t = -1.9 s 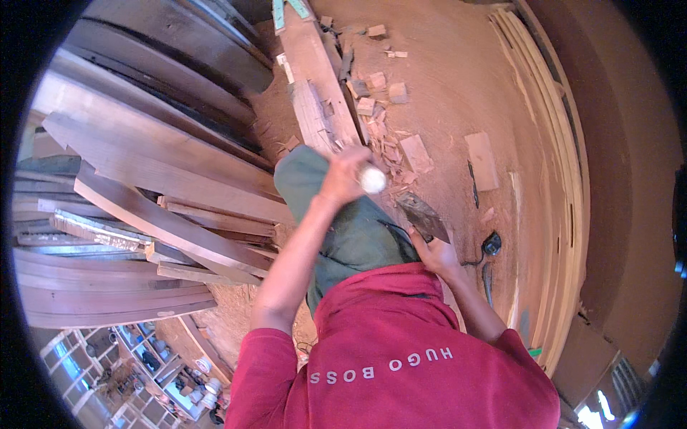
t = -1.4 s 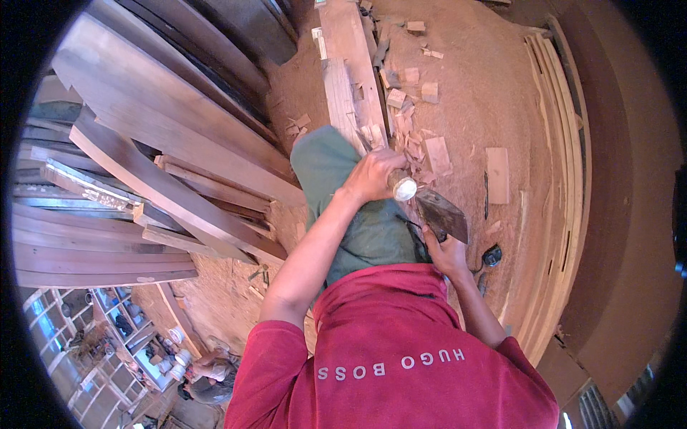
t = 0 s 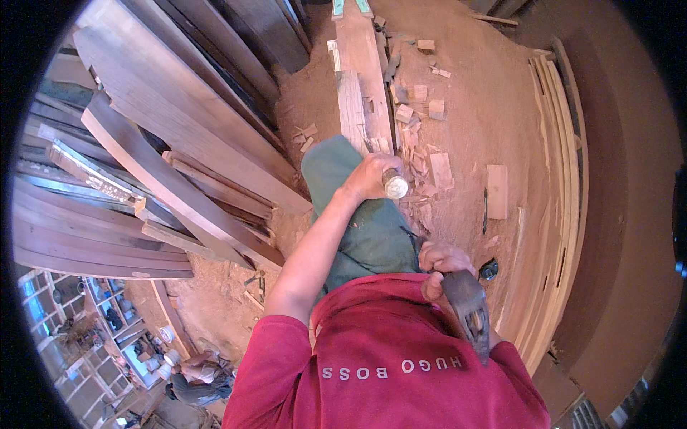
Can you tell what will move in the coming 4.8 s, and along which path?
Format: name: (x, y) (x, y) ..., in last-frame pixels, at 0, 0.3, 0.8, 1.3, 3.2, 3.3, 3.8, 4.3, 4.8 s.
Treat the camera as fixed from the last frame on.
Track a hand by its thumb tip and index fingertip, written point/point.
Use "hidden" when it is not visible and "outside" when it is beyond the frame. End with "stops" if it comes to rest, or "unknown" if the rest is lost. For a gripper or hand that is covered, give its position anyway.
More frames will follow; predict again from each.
chisel with a pale-ended wooden handle: (390, 177) (398, 169) (423, 162) (397, 165) (410, 138) (379, 90) (405, 149) (402, 141) (394, 132)
hatchet with a dark handle: (462, 300) (423, 226) (451, 242) (445, 233) (459, 224) (462, 224) (446, 206) (448, 198) (459, 186)
left hand: (398, 190)/(398, 177) (408, 177)/(406, 166) (432, 175)/(430, 156) (407, 172)/(405, 161) (428, 146)/(425, 131) (395, 97)/(388, 91) (415, 159)/(412, 138) (416, 150)/(408, 134) (408, 143)/(401, 124)
right hand: (422, 260)/(427, 250) (415, 234)/(418, 224) (431, 240)/(433, 234) (424, 235)/(424, 228) (433, 226)/(435, 219) (435, 228)/(437, 222) (426, 214)/(430, 208) (425, 213)/(428, 213) (435, 194)/(438, 194)

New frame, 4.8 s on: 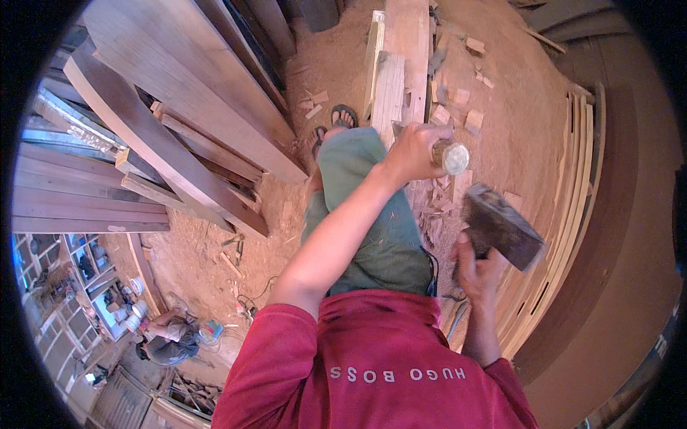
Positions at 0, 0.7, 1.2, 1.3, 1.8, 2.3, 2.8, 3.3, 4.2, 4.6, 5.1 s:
chisel with a pale-ended wooden handle: (437, 149) (434, 148) (425, 147) (417, 113) (417, 105) (405, 86) (399, 44) (442, 163) (443, 149) (436, 143) (429, 142)
hatchet with a dark handle: (493, 234) (480, 214) (468, 198) (472, 202) (465, 218) (470, 214) (464, 212) (457, 207) (489, 220) (494, 211) (484, 233)
left hand: (449, 166)/(448, 143) (443, 165)/(446, 141) (435, 151)/(437, 134) (418, 113)/(412, 103) (438, 113)/(429, 110) (436, 90)/(424, 89) (429, 39)/(414, 35) (445, 176)/(455, 157) (451, 166)/(455, 140) (450, 158)/(445, 136) (439, 157)/(441, 137)
right hand: (466, 235)/(468, 234) (462, 220)/(470, 207) (456, 210)/(462, 207) (456, 215)/(460, 213) (450, 234)/(453, 231) (454, 231)/(459, 219) (449, 227)/(455, 216) (443, 221)/(446, 218) (467, 228)/(473, 224) (471, 218)/(481, 209) (463, 239)/(474, 217)

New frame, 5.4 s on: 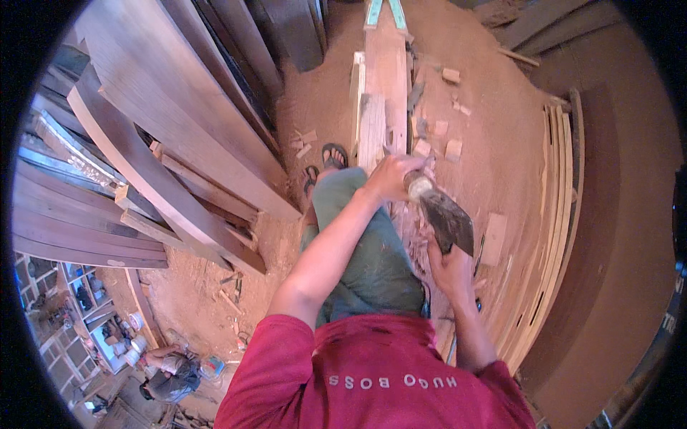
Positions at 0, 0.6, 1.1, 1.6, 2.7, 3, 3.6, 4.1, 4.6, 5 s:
chisel with a pale-ended wooden handle: (410, 178) (429, 188) (424, 168) (421, 172) (408, 168) (407, 170) (422, 135) (425, 124) (426, 155) (420, 154)
hatchet with a dark handle: (447, 228) (467, 247) (471, 242) (461, 241) (487, 301) (445, 239) (456, 234) (458, 231) (455, 224) (452, 227)
left hand: (421, 190)/(429, 162) (444, 204)/(440, 187) (436, 181)/(435, 161) (433, 185)/(427, 164) (419, 180)/(414, 165) (424, 169)/(415, 159) (436, 143)/(430, 126) (437, 138)/(435, 119) (433, 168)/(435, 149) (428, 167)/(428, 145)
right hand: (432, 237)/(438, 228) (445, 252)/(447, 251) (448, 248)/(451, 255) (440, 249)/(442, 251) (428, 248)/(433, 235) (430, 241)/(431, 235) (434, 242)/(434, 246) (437, 239)/(436, 241) (433, 233)/(432, 233) (431, 236)/(431, 235)

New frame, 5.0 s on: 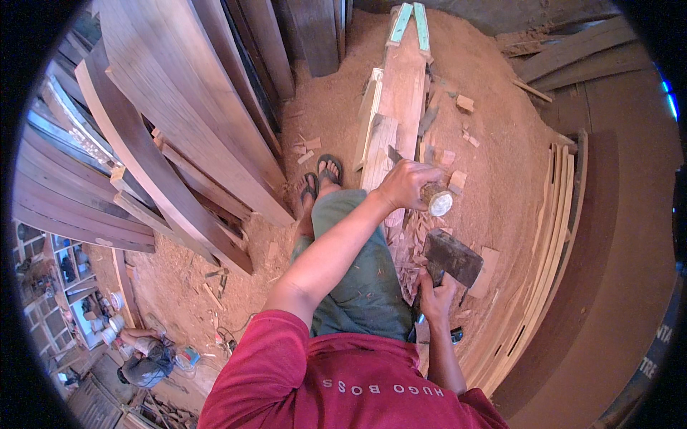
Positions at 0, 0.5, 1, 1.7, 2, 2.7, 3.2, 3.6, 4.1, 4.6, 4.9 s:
chisel with a pale-ended wooden handle: (424, 189) (411, 191) (410, 182) (412, 180) (380, 103) (398, 114) (405, 134) (400, 125) (401, 132) (396, 130) (392, 133)
hatchet with a dark handle: (445, 264) (508, 381) (506, 379) (464, 266) (459, 281) (439, 267) (439, 262) (453, 245) (507, 115) (552, 67) (493, 132)
left hand: (431, 202)/(434, 181) (426, 204)/(424, 187) (428, 194)/(422, 178) (422, 191)/(423, 172) (395, 109)/(389, 103) (415, 118)/(409, 118) (419, 137)/(414, 139) (415, 132)/(410, 134) (416, 136)/(411, 136) (414, 137)/(410, 135) (407, 131)/(403, 130)
right hand: (424, 270)/(424, 269) (485, 334)/(483, 319) (468, 319)/(468, 306) (438, 273)/(437, 276) (437, 294)/(436, 295) (418, 279)/(419, 278) (419, 278)/(419, 278) (436, 263)/(438, 258) (493, 153)/(502, 145) (528, 119)/(539, 97) (485, 176)/(496, 165)

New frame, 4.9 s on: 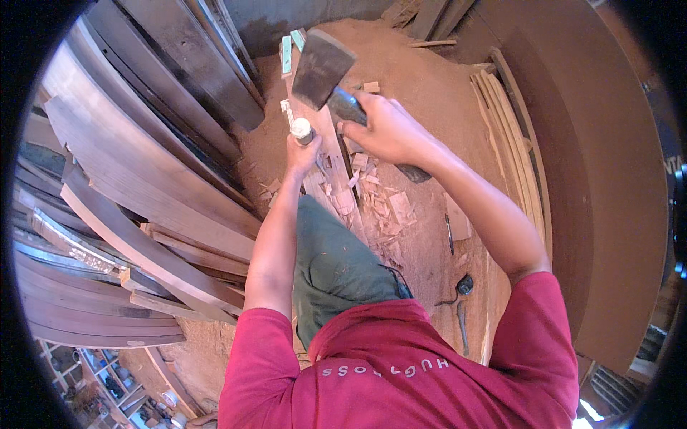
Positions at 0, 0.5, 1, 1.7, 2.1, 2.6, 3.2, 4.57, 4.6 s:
chisel with a pale-ended wooden handle: (307, 140) (295, 144) (347, 174) (353, 191) (349, 191) (346, 188) (358, 145) (346, 139) (342, 135)
hatchet with a dark handle: (337, 94) (400, 182) (394, 204) (444, 219) (427, 246) (383, 225) (426, 217) (407, 216) (408, 216)
left hand: (317, 133)/(314, 134) (299, 134)/(296, 135) (360, 174)/(354, 165) (364, 196)/(360, 181) (355, 196)/(353, 181) (357, 191)/(351, 185) (376, 139)/(368, 129) (357, 145)/(350, 130) (352, 138)/(345, 123)
right hand: (347, 126)/(359, 114) (391, 210)/(395, 206) (388, 228)/(391, 227) (412, 234)/(414, 231) (389, 238)/(392, 230) (381, 236)/(383, 221) (401, 228)/(403, 227) (389, 233)/(392, 234) (389, 232)/(393, 233)

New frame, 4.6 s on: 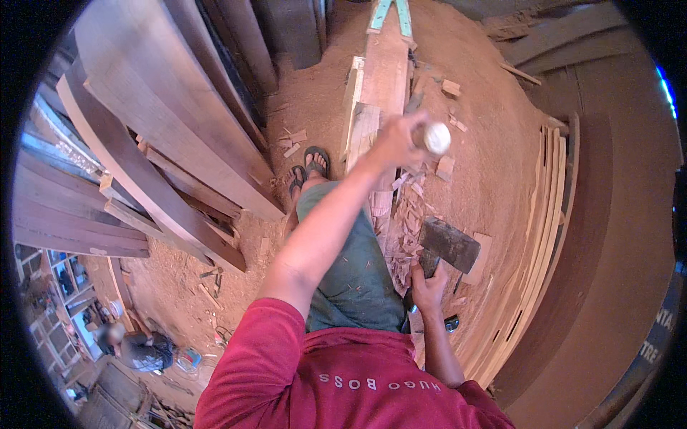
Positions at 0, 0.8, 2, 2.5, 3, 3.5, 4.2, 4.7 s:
chisel with a pale-ended wooden handle: (418, 136) (383, 116) (318, 110) (370, 106) (369, 117) (352, 121) (324, 113) (361, 102)
hatchet with a dark handle: (442, 252) (444, 117) (424, 232) (435, 193) (528, 105) (432, 128) (434, 189) (409, 205)
left hand: (428, 146)/(426, 125) (403, 110)/(399, 107) (311, 87)/(310, 93) (388, 101)/(380, 103) (391, 115)/(384, 108) (385, 124)/(380, 111) (329, 98)/(327, 109) (383, 102)/(376, 102)
right hand: (416, 260)/(419, 261) (453, 147)/(468, 136) (410, 251)/(417, 244) (421, 216)/(431, 201) (509, 152)/(519, 125) (433, 160)/(443, 135) (417, 210)/(427, 202) (394, 223)/(404, 217)

